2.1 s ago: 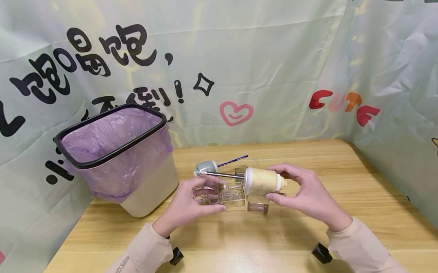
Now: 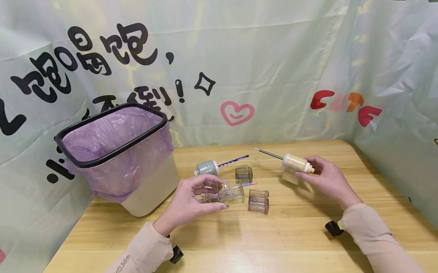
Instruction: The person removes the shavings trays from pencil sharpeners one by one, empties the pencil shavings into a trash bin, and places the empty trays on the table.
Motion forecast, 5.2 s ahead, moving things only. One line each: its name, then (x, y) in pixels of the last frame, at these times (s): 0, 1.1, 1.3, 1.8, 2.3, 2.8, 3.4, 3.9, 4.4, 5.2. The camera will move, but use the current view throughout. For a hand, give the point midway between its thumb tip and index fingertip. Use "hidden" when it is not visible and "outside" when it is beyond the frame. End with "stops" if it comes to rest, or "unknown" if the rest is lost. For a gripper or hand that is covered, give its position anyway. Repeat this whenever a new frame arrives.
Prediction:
yellow pencil sharpener with pencil inserted: (295, 167) (300, 170) (301, 170) stops
clear yellowish shavings tray: (231, 193) (230, 193) (230, 193) (227, 189) (199, 178) (160, 162) (103, 138) (90, 133) stops
left hand: (227, 196) (227, 196) (227, 195) (224, 193) (194, 182) (154, 166) (94, 141) (82, 136) (84, 134) (85, 133)
right hand: (303, 168) (309, 172) (310, 171) (311, 172) (298, 160) (254, 145) (194, 132) (166, 123) (160, 117) (160, 117)

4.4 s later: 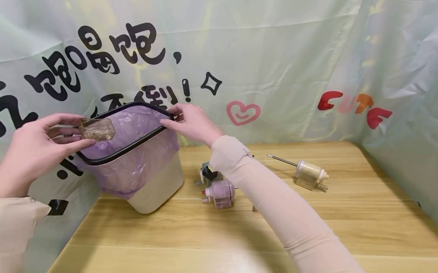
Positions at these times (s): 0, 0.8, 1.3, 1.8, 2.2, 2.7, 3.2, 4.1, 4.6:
clear yellowish shavings tray: (98, 130) (99, 130) (104, 130) (108, 131) (109, 130) (110, 123) (112, 121) (113, 123) (107, 119)
left hand: (93, 132) (94, 131) (101, 131) (105, 131) (108, 127) (111, 126) (114, 126) (112, 124) (105, 115)
right hand: (167, 117) (167, 117) (168, 117) (168, 118) (168, 118) (168, 118) (169, 117) (169, 117) (180, 121)

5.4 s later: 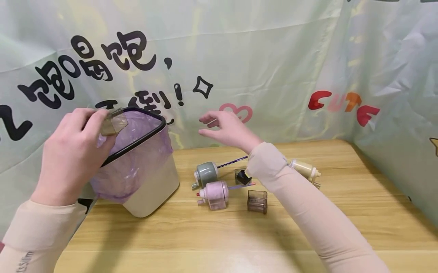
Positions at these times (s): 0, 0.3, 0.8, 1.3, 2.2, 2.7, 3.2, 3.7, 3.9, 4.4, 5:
clear yellowish shavings tray: (114, 122) (126, 122) (142, 121) (159, 120) (202, 135) (231, 151) (258, 160) (269, 168) (272, 169) (276, 175) (278, 182)
left hand: (108, 122) (121, 122) (141, 122) (157, 123) (201, 137) (231, 151) (259, 162) (271, 170) (273, 172) (276, 175) (277, 182)
right hand: (202, 127) (212, 130) (228, 132) (247, 131) (276, 144) (290, 154) (300, 159) (304, 162) (306, 163) (307, 164) (310, 169)

